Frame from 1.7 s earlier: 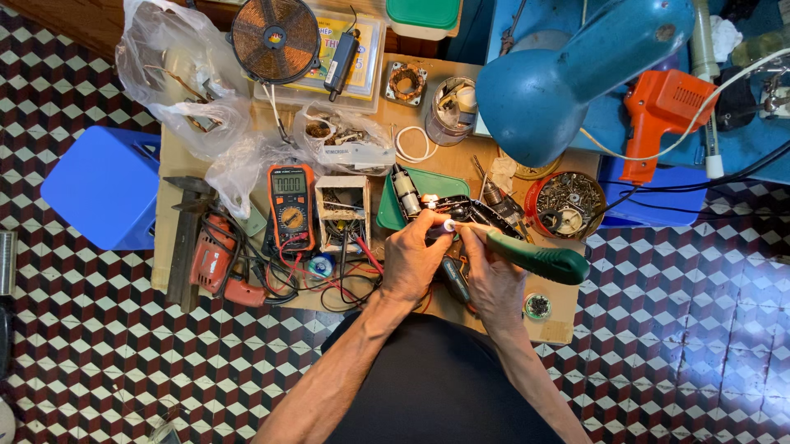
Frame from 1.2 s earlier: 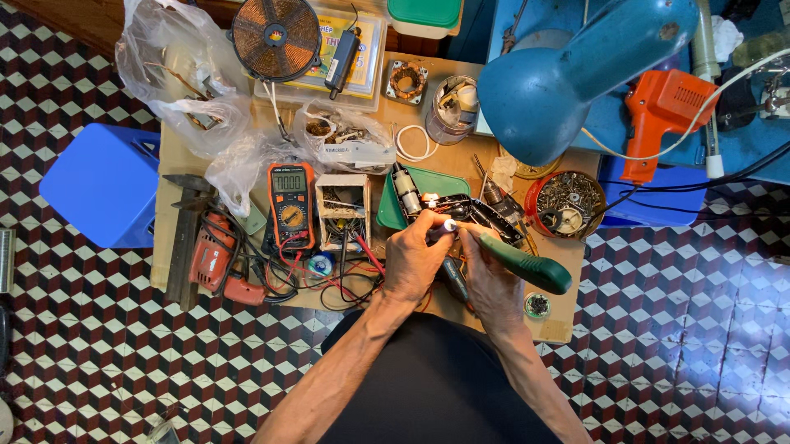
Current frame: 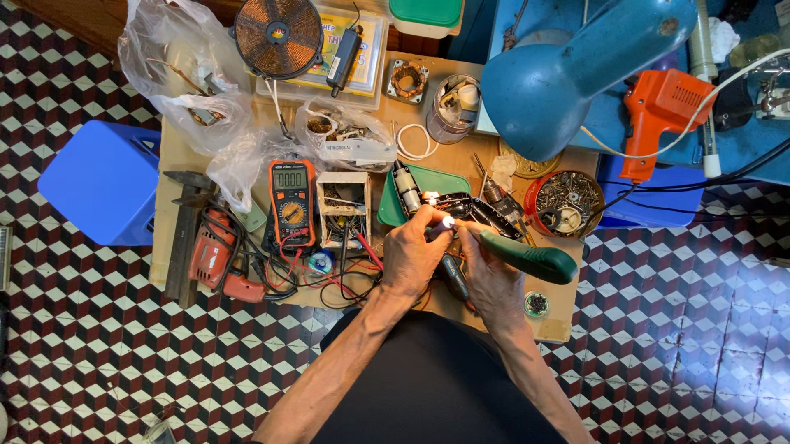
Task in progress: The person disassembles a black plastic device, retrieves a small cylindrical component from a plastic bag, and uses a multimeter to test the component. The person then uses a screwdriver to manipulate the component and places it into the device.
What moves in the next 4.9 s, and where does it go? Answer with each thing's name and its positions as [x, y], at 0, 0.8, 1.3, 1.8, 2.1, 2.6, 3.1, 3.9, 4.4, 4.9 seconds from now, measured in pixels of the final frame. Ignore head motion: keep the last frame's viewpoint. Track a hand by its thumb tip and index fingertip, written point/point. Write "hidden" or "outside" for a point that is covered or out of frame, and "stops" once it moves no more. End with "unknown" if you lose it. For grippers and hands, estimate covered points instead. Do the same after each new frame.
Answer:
green-handled metal file: [518, 253] [524, 248] [541, 253] [532, 259] [532, 258] [524, 257] [524, 254] [517, 249] stops
right hand: [472, 252]/[468, 224] [476, 240]/[468, 222] [477, 231]/[473, 223] [469, 238]/[468, 227] [471, 238]/[470, 232] [464, 242]/[465, 228] [468, 242]/[467, 227] [465, 250]/[465, 225] [467, 241]/[461, 226] [460, 244]/[458, 228]

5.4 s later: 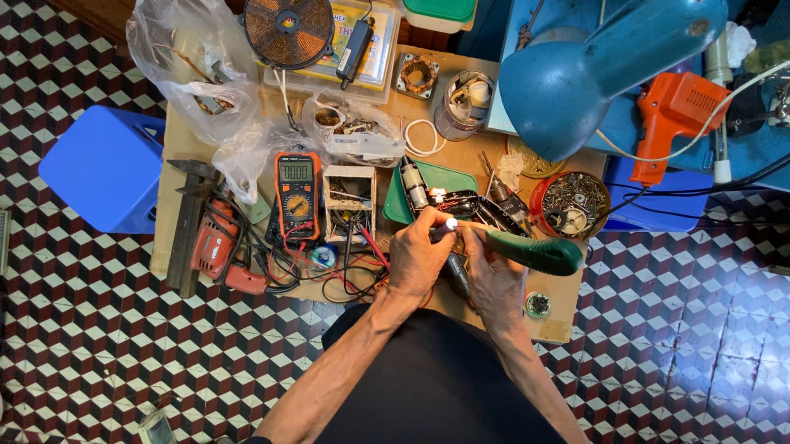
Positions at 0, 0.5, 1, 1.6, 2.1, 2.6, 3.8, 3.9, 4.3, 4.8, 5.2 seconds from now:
small purple cylindrical battery: [444, 227] [444, 230] [439, 233] [421, 234] [399, 262] [373, 293] outside outside outside outside outside
green-handled metal file: [525, 248] [521, 255] [495, 259] [588, 287] [542, 250] hidden hidden hidden hidden hidden hidden
left hand: [454, 230]/[446, 225] [455, 231]/[446, 224] [450, 235]/[442, 224] [434, 241]/[420, 221] [409, 263]/[399, 249] [384, 293]/[372, 287] outside unknown
right hand: [464, 240]/[461, 228] [468, 248]/[465, 227] [464, 264]/[463, 234] [548, 305]/[544, 314] [547, 279]/[557, 278] [503, 239]/[511, 229] outside outside unknown

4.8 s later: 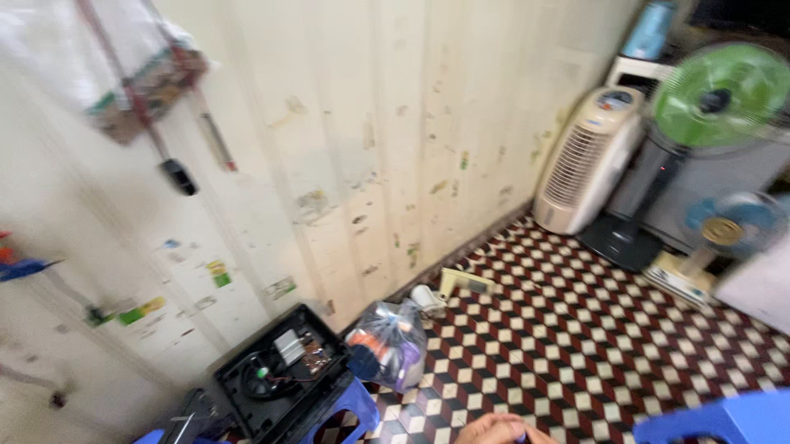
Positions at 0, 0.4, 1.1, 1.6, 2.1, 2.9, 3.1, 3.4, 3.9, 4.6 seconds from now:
small purple cylindrical battery: [583, 440] outside outside outside outside outside outside outside outside outside
left hand: [522, 423]/[524, 424] outside outside outside outside outside outside outside outside outside
right hand: [524, 411]/[535, 394] outside outside outside outside unknown

